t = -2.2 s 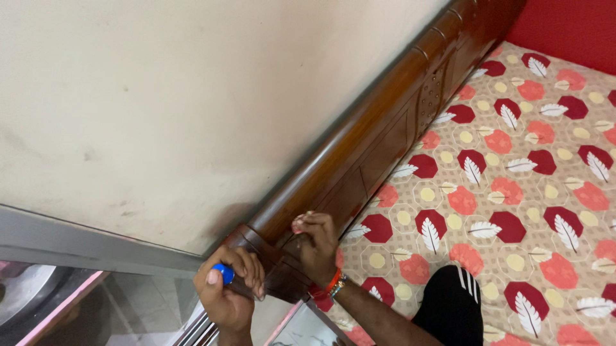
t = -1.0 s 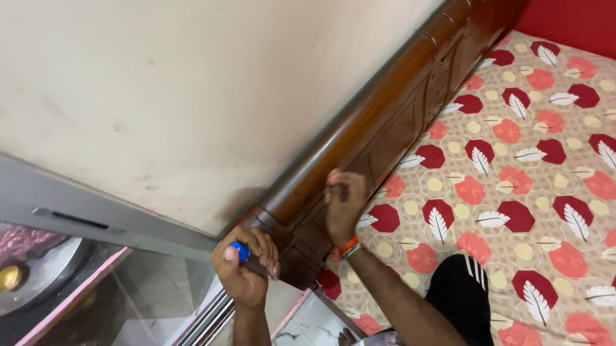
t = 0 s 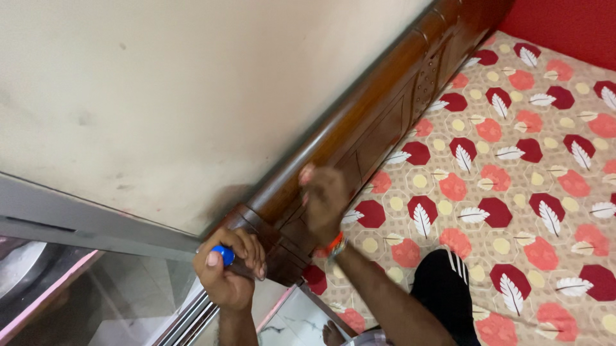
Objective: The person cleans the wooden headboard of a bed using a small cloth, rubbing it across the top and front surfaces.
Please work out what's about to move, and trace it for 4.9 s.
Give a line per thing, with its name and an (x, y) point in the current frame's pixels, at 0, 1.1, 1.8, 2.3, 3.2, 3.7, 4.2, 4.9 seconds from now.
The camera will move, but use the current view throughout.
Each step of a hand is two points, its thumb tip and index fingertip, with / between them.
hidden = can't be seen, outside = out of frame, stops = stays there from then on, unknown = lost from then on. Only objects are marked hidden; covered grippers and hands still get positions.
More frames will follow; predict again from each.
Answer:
small clear bottle with blue cap: (228, 259) (227, 254) (221, 250) (227, 247) (235, 244) (231, 248) (233, 249) (305, 260)
small red patterned cloth: (306, 179) (271, 203) (256, 181) (331, 145) (319, 175) (331, 178) (288, 225) (398, 216)
left hand: (210, 251)/(242, 259) (211, 241)/(240, 252) (200, 241)/(234, 249) (212, 235)/(240, 245) (220, 234)/(246, 243) (214, 239)/(241, 248) (214, 239)/(242, 247) (311, 258)/(315, 254)
right hand: (311, 181)/(307, 181) (289, 203)/(274, 201) (275, 192)/(261, 181) (331, 150)/(328, 146) (325, 177)/(322, 176) (328, 177)/(328, 176) (287, 224)/(292, 222) (404, 210)/(403, 208)

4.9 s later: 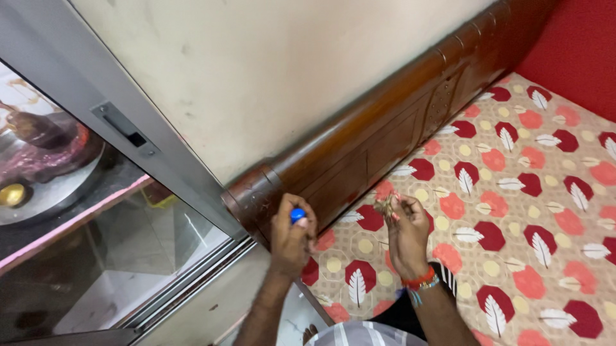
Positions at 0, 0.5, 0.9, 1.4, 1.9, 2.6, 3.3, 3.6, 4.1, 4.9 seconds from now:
small clear bottle with blue cap: (299, 219) (360, 239) (367, 240) (384, 229) (397, 225) (395, 225) (372, 216) (340, 187) (252, 176) (238, 154)
small red patterned cloth: (389, 204) (380, 238) (390, 238) (396, 239) (404, 236) (401, 237) (389, 226) (378, 173) (360, 101) (362, 65)
left hand: (306, 217)/(309, 216) (371, 235)/(362, 238) (376, 240)/(370, 240) (388, 227)/(385, 233) (401, 225)/(392, 230) (400, 224)/(391, 232) (382, 212)/(373, 227) (342, 177)/(349, 195) (244, 164)/(259, 179) (222, 142)/(242, 154)
right hand: (395, 198)/(394, 197) (387, 235)/(386, 225) (400, 236)/(400, 227) (401, 238)/(403, 228) (409, 231)/(405, 223) (404, 234)/(400, 228) (395, 223)/(390, 217) (382, 170)/(382, 164) (354, 108)/(353, 100) (369, 70)/(360, 56)

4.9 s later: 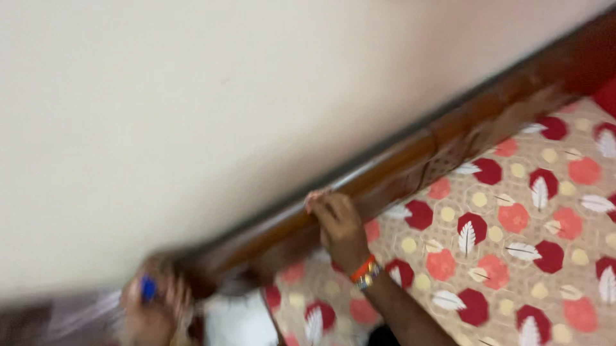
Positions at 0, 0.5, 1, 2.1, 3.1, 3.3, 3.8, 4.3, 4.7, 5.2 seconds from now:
small clear bottle with blue cap: (152, 291) (175, 289) (180, 261) (211, 273) (307, 322) (307, 321) (309, 314) (310, 316) stops
small red patterned cloth: (316, 199) (320, 192) (317, 176) (328, 176) (316, 218) (341, 216) (325, 224) (355, 205) (350, 212) (329, 227)
left hand: (133, 283)/(161, 284) (153, 282)/(182, 285) (165, 254)/(189, 259) (197, 270)/(223, 271) (301, 322)/(314, 316) (300, 319)/(312, 313) (300, 314)/(314, 309) (301, 313)/(316, 309) (309, 312)/(321, 309) (306, 312)/(319, 310)
right hand: (326, 202)/(314, 191) (329, 198)/(313, 188) (314, 190)/(306, 179) (333, 191)/(325, 183) (320, 219)/(319, 218) (335, 220)/(336, 218) (329, 225)/(329, 226) (353, 205)/(356, 205) (345, 211)/(348, 209) (334, 221)/(337, 219)

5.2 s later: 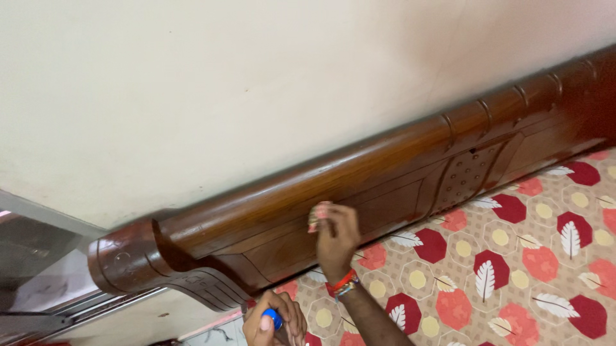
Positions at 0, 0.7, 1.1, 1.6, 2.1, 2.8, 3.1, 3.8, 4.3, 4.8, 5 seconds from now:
small clear bottle with blue cap: (274, 322) (281, 324) (297, 318) hidden hidden (287, 237) (290, 214) (296, 261) (280, 277) (279, 290) (278, 292)
small red patterned cloth: (318, 215) (344, 201) (340, 201) (326, 192) (366, 170) (340, 192) (359, 188) (372, 182) (336, 186) (370, 166) (332, 189)
left hand: (262, 314)/(284, 319) (272, 313)/(291, 320) (286, 312)/(305, 317) outside outside (298, 231)/(318, 226) (292, 206)/(305, 212) (298, 254)/(307, 261) (282, 271)/(293, 277) (280, 284)/(290, 291) (281, 288)/(292, 294)
right hand: (326, 209)/(329, 206) (342, 198)/(344, 196) (343, 197)/(346, 193) (339, 186)/(341, 186) (369, 172)/(372, 169) (349, 192)/(347, 187) (362, 187)/(361, 180) (370, 176)/(368, 168) (341, 184)/(339, 179) (368, 171)/(367, 162) (338, 190)/(336, 185)

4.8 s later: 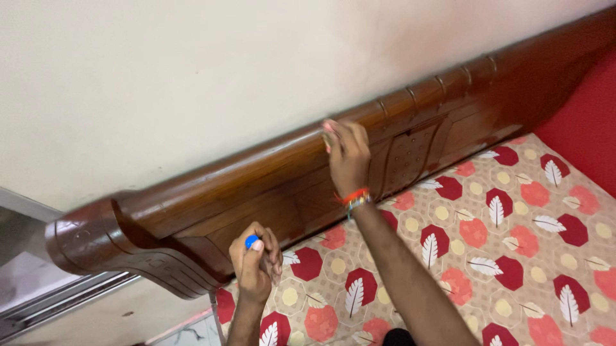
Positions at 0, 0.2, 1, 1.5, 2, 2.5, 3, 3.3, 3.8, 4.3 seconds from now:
small red patterned cloth: (329, 132) (298, 157) (303, 143) (344, 127) (308, 152) (349, 117) (357, 133) (370, 134) (327, 164) (335, 162)
right hand: (328, 137)/(326, 129) (303, 158)/(301, 153) (313, 142)/(311, 139) (340, 133)/(339, 128) (315, 146)/(311, 140) (354, 121)/(352, 117) (356, 131)/(355, 132) (367, 134)/(366, 134) (339, 160)/(340, 158) (337, 158)/(340, 158)

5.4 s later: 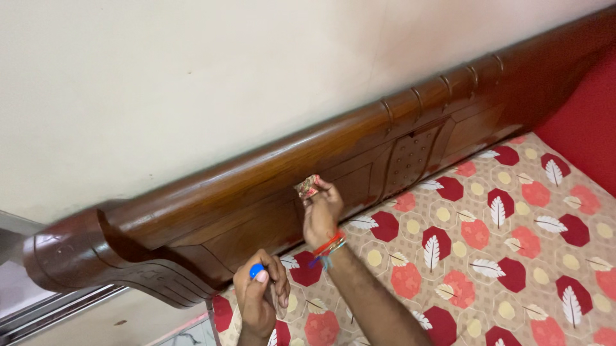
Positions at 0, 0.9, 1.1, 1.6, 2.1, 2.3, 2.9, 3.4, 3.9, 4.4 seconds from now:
small clear bottle with blue cap: (260, 276) (269, 282) (273, 282) (282, 281) (277, 286) (279, 285) (272, 281) (277, 279) (277, 278) (273, 281)
small red patterned cloth: (309, 187) (344, 170) (360, 163) (326, 180) (338, 175) (313, 187) (378, 141) (371, 149) (386, 125) (386, 131)
left hand: (261, 271)/(274, 278) (272, 278)/(282, 284) (275, 278)/(285, 286) (286, 277)/(294, 285) (281, 282)/(290, 290) (283, 279)/(291, 287) (275, 276)/(284, 285) stops
right hand: (318, 182)/(323, 177) (349, 165)/(351, 164) (360, 164)/(364, 159) (334, 177)/(338, 170) (338, 173)/(342, 164) (322, 181)/(323, 174) (378, 144)/(380, 137) (378, 143)/(378, 139) (387, 132)/(388, 127) (387, 125)/(387, 116)

